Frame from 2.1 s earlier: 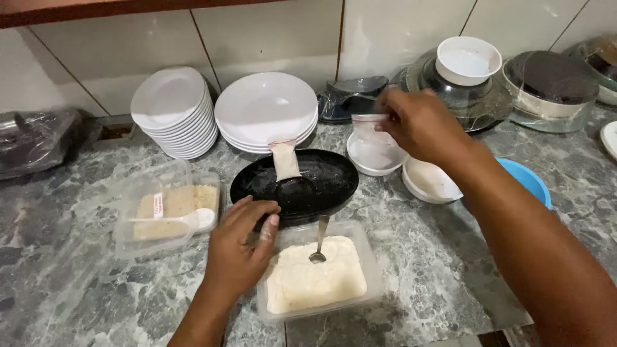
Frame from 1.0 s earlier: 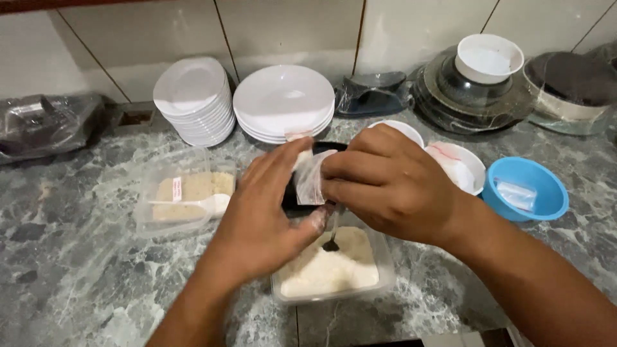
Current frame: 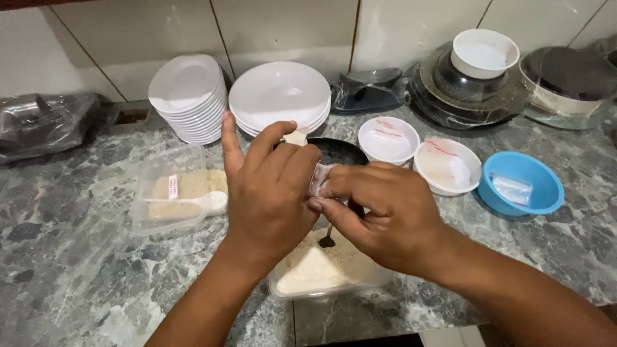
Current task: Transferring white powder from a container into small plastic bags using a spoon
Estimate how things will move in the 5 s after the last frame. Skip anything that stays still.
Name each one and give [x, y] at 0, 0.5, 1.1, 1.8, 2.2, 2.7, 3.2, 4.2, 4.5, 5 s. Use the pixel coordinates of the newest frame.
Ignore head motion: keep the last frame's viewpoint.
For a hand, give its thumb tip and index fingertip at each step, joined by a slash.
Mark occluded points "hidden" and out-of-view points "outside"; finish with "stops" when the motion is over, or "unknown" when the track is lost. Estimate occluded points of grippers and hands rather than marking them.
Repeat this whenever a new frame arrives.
small clear zip bag with red seal: [320, 180] [327, 188] [328, 196] [315, 200] [305, 187] [310, 201] [279, 202] [259, 214] [262, 216] [265, 218]
metal spoon: [329, 232] [329, 232] [329, 232] [329, 232] [329, 232] [329, 232] [329, 232] [330, 216] [323, 216] [336, 215]
left hand: [299, 180]/[311, 165] [345, 160]/[315, 172] [340, 168]/[327, 180] [336, 177]/[318, 183] [329, 177]/[312, 172] [332, 185]/[316, 190] [306, 192]/[289, 196] [287, 216]/[267, 197] [285, 209]/[273, 201] [291, 215]/[278, 202]
right hand: [313, 205]/[324, 195] [323, 226]/[322, 207] [321, 242]/[338, 223] [317, 246]/[333, 228] [331, 204]/[311, 196] [302, 234]/[326, 224] [327, 216]/[322, 169] [345, 205]/[334, 204] [336, 209]/[325, 204] [358, 206]/[347, 201]

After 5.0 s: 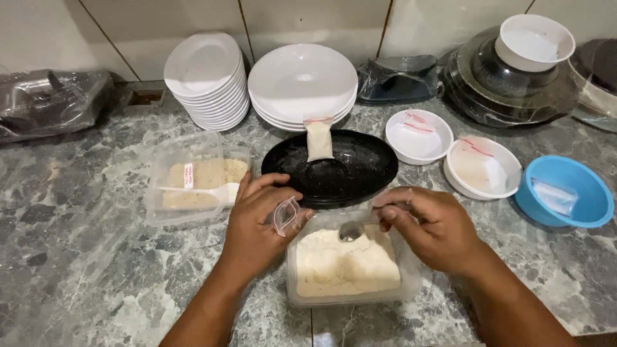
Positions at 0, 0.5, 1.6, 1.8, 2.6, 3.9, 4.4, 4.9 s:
small clear zip bag with red seal: [286, 216] [283, 214] [292, 219] [292, 219] [292, 219] [296, 221] [300, 222] [306, 222]
metal spoon: [367, 220] [346, 237] [373, 227] [373, 228] [353, 246] [387, 214] [371, 206] [353, 207]
right hand: [388, 209]/[376, 203] [353, 233]/[342, 235] [378, 218]/[368, 209] [386, 221]/[372, 213] [365, 238]/[350, 234] [407, 183]/[395, 177] [402, 175]/[394, 173] [372, 188]/[366, 180]

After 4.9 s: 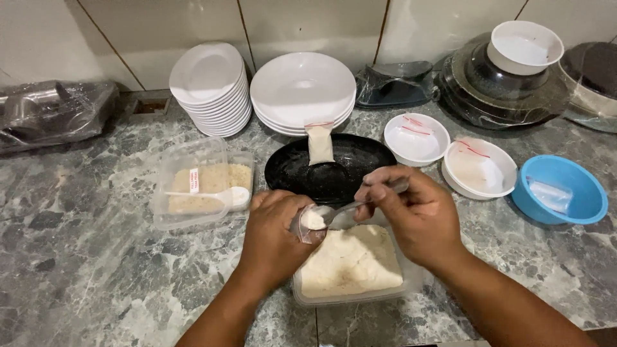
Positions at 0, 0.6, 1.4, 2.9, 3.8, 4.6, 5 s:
small clear zip bag with red seal: [308, 224] [290, 221] [280, 214] [295, 221] [297, 222] stops
metal spoon: [354, 205] [347, 215] [374, 238] [385, 223] [385, 224] [355, 206] [301, 230]
left hand: [319, 227]/[311, 207] [310, 216]/[300, 209] [306, 215]/[298, 200] [313, 215]/[303, 212] [315, 217]/[306, 213] [317, 229]/[309, 212] [315, 229]/[311, 212]
right hand: [372, 188]/[366, 181] [400, 226]/[387, 216] [388, 240]/[377, 226] [408, 201]/[398, 193] [409, 197]/[400, 192] [376, 183]/[369, 177] [311, 245]/[297, 235]

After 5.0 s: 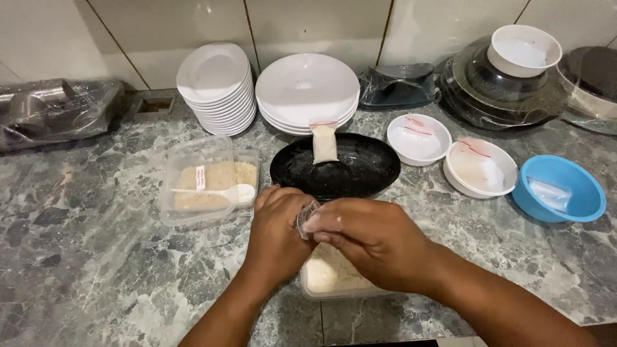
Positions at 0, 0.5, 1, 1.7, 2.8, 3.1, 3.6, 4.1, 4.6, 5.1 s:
small clear zip bag with red seal: [307, 220] [278, 206] [296, 215] [305, 213] [308, 222] stops
metal spoon: [310, 223] [348, 224] [329, 240] [364, 234] [371, 229] [370, 228] [374, 230] stops
left hand: [320, 225]/[317, 209] [304, 202]/[298, 197] [314, 220]/[305, 206] [318, 223]/[314, 196] [321, 226]/[316, 211] [317, 230]/[312, 209] [320, 222]/[314, 204] [318, 228]/[312, 208] [322, 220]/[312, 213] [324, 218]/[309, 213]
right hand: [320, 238]/[307, 228] [374, 228]/[360, 223] [348, 259]/[332, 255] [375, 234]/[363, 227] [378, 229]/[369, 223] [377, 227]/[369, 221] [378, 225]/[370, 219] [377, 226]/[367, 219] [378, 223]/[368, 215] [385, 212]/[376, 210]

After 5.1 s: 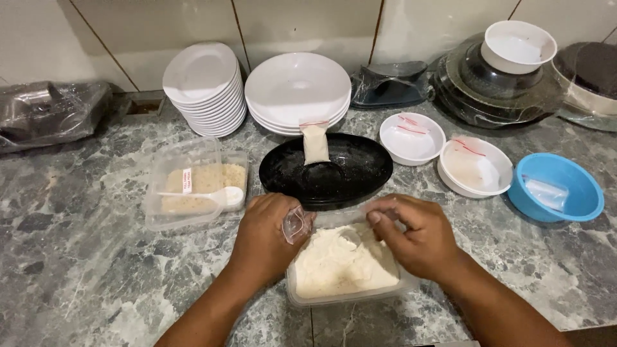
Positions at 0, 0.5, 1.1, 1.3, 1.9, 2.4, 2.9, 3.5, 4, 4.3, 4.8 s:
metal spoon: [366, 227] [377, 220] [379, 217] [373, 209] [301, 231] [358, 220] [340, 234] [343, 222] [360, 216] [368, 216] [330, 213]
left hand: [313, 219]/[298, 215] [314, 227]/[300, 215] [314, 223]/[300, 216] [315, 225]/[300, 217] [313, 230]/[306, 221] [314, 228]/[300, 219] [310, 217]/[298, 218] [312, 218]/[298, 216] [310, 217]/[299, 214] [310, 222]/[297, 215] [312, 233]/[302, 215]
right hand: [376, 213]/[367, 211] [399, 191]/[388, 185] [408, 187]/[399, 183] [407, 183]/[400, 180] [316, 241]/[302, 232] [379, 205]/[370, 200] [345, 224]/[337, 222] [356, 211]/[347, 211] [378, 191]/[369, 184] [393, 181]/[384, 176] [343, 208]/[343, 195]

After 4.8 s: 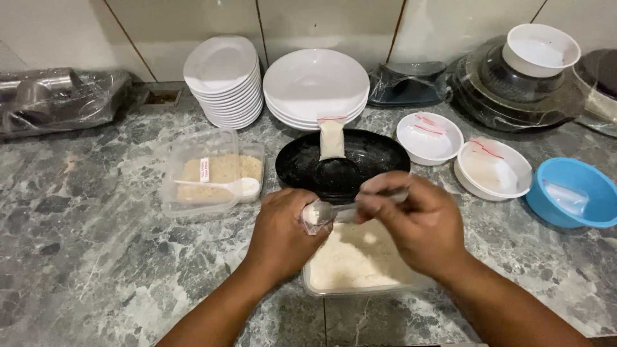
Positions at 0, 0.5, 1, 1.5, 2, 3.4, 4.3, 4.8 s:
small clear zip bag with red seal: [314, 218] [297, 203] [309, 213] [308, 213] [306, 212] [317, 222] [310, 217] [308, 215]
metal spoon: [351, 205] [385, 209] [355, 225] [356, 225] [382, 212] [350, 223] [354, 225] [368, 223]
left hand: [328, 227]/[319, 208] [321, 204]/[310, 206] [327, 216]/[317, 219] [329, 212]/[315, 211] [329, 212]/[315, 208] [328, 227]/[322, 216] [319, 225]/[316, 213] [329, 213]/[315, 212]
right hand: [365, 201]/[365, 187] [429, 194]/[417, 189] [366, 228]/[358, 219] [367, 219]/[357, 216] [401, 185]/[388, 178] [380, 240]/[368, 231] [364, 228]/[359, 219] [376, 210]/[370, 210]

